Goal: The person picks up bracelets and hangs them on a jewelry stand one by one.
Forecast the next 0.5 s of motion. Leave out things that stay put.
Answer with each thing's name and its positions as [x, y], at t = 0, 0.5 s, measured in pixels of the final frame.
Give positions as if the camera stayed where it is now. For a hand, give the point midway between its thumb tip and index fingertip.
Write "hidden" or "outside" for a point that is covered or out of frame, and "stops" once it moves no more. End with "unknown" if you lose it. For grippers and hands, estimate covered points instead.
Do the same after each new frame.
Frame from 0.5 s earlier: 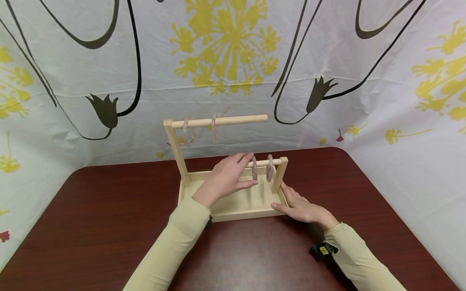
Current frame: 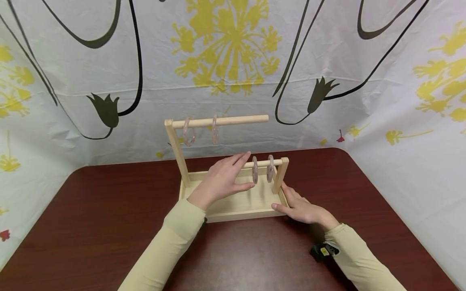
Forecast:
left hand: [256, 168] [235, 172]

